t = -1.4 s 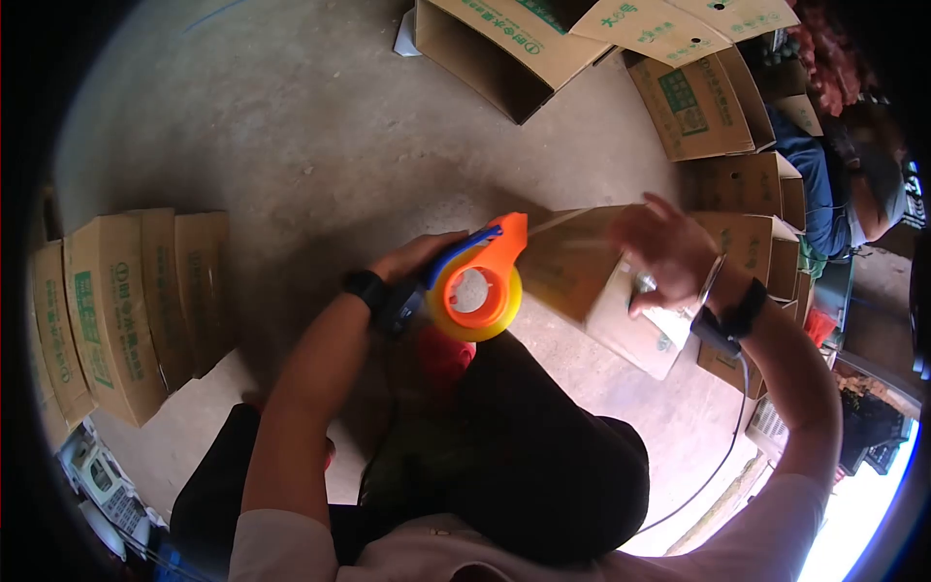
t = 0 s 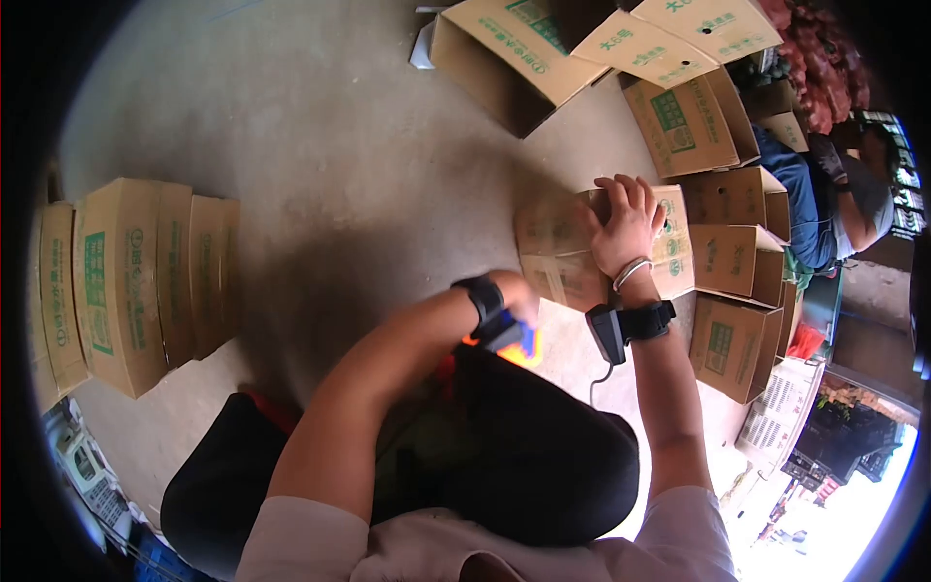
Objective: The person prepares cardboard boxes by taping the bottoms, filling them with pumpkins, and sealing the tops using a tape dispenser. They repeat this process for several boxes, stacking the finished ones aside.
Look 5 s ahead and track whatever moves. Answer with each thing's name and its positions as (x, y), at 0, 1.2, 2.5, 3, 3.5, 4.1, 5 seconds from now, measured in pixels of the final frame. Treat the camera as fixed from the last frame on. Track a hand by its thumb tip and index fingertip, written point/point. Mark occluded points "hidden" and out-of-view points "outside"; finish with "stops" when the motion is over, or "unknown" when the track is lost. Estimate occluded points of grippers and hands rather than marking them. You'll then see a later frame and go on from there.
orange and blue tape dispenser: (509, 338) hidden hidden (151, 284) (396, 270) (531, 339) (516, 273)
cardboard box with green print: (604, 247) (134, 210) (61, 331) stops
cardboard box with green print: (735, 262) hidden hidden (750, 288) (563, 287) (556, 272) (519, 241)
right hand: (589, 203)/(605, 182) (341, 15)/(328, 2) unknown

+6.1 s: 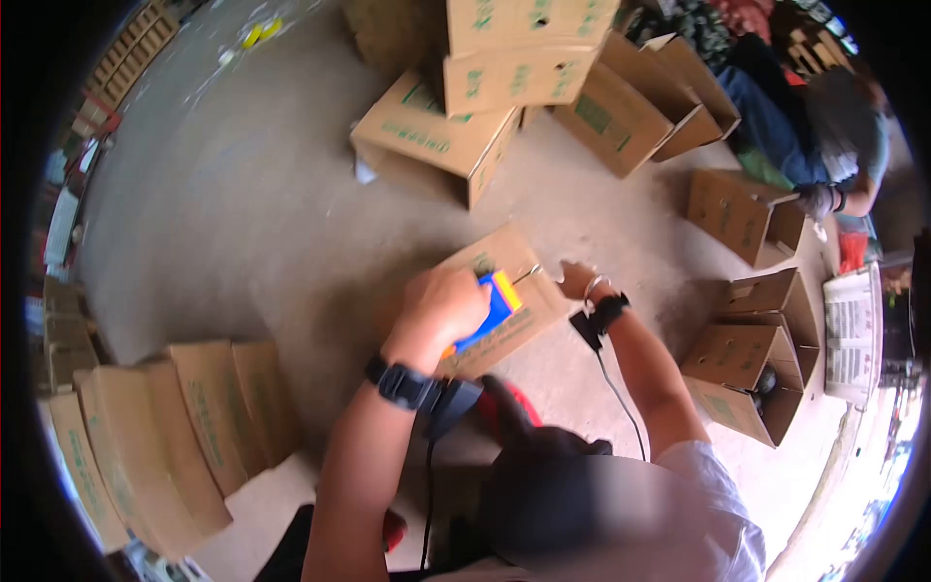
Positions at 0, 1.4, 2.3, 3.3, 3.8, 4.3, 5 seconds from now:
orange and blue tape dispenser: (484, 306) (415, 344) (450, 362) (439, 377) (448, 329) (444, 329) (450, 399)
cardboard box with green print: (495, 298) (478, 297) (523, 310) (529, 304) (538, 303) (545, 294) (539, 260)
left hand: (488, 286)/(459, 295) (394, 315)/(408, 331) (427, 334)/(446, 339) (437, 367)/(426, 366) (451, 327)/(427, 328) (436, 281)/(449, 306) (438, 360)/(458, 371)
right hand: (547, 271)/(555, 265) (460, 376)/(445, 383) (519, 380)/(493, 351) (562, 350)/(562, 332) (587, 314)/(568, 314) (615, 286)/(612, 270) (604, 225)/(609, 262)

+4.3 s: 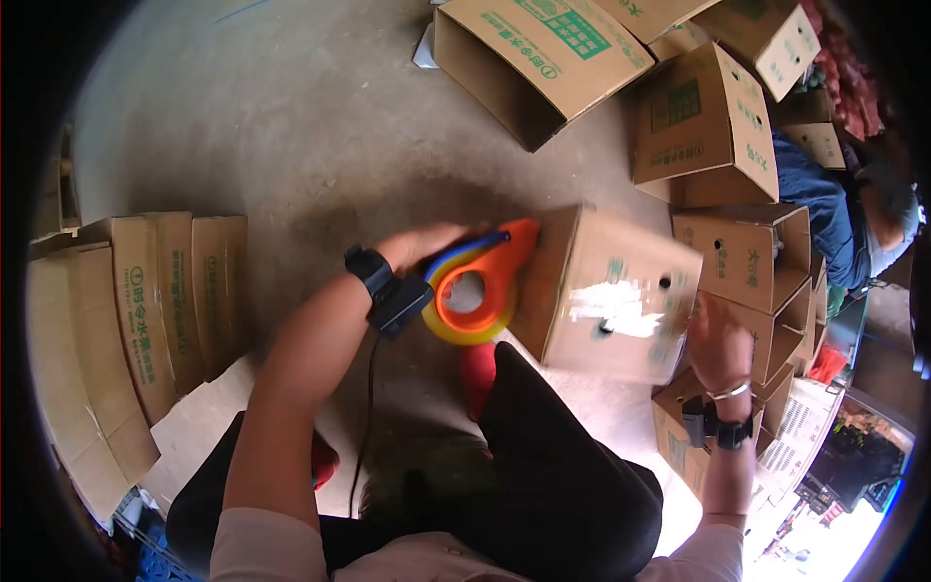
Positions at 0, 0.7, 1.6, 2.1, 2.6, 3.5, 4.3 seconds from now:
orange and blue tape dispenser: (474, 284) (448, 364) (436, 389) (512, 392) (538, 404) (350, 403) (419, 323)
cardboard box with green print: (608, 295) (611, 253) (596, 328) (582, 258) (591, 259) (525, 310) (513, 275)
left hand: (489, 224)/(488, 257) (450, 315)/(466, 333) (422, 341)/(438, 360) (501, 347)/(516, 363) (547, 384)/(537, 366) (333, 379)/(345, 360) (397, 299)/(430, 298)
right hand: (681, 324)/(684, 306) (700, 257)/(675, 288) (566, 396)/(541, 381) (513, 238)/(516, 200) (509, 244)/(516, 203) (612, 300)/(615, 242) (597, 221)/(568, 219)

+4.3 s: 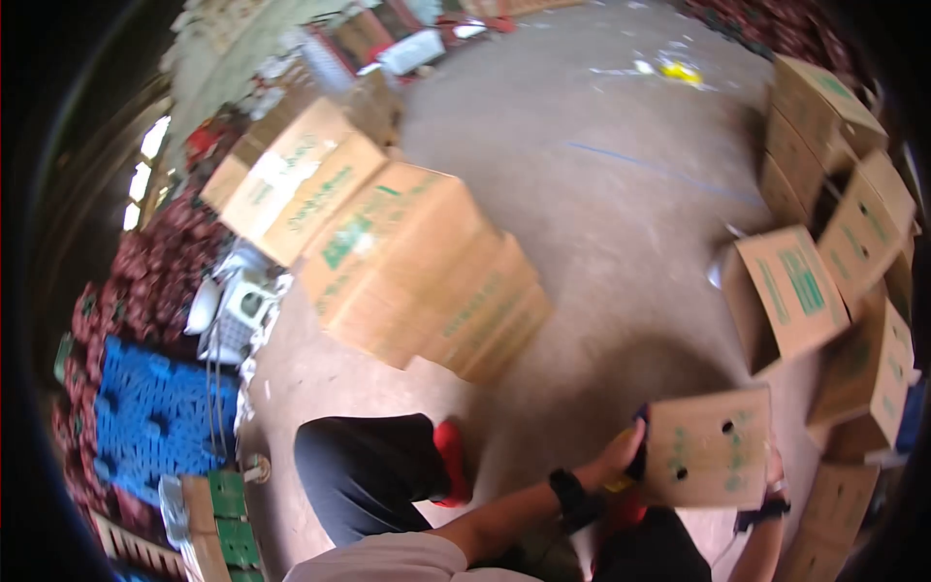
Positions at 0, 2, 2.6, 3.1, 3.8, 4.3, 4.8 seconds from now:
orange and blue tape dispenser: (634, 448) (150, 438) (585, 476) (726, 445) (670, 542) (713, 491) (729, 492)
cardboard box with green print: (707, 448) (320, 198) stops
cardboard box with green print: hidden hidden (733, 530) (729, 489) (721, 481) (721, 501) (748, 500)
left hand: (637, 423)/(649, 438) (146, 465)/(135, 416) (566, 449)/(578, 448) (724, 432)/(719, 425) (667, 538)/(665, 519) (713, 469)/(704, 474) (737, 471)/(723, 471)
right hand: (770, 432)/(754, 429) outside (671, 529)/(668, 519) (747, 531)/(773, 496) (783, 394)/(794, 387) (738, 477)/(764, 448) (765, 492)/(756, 486)

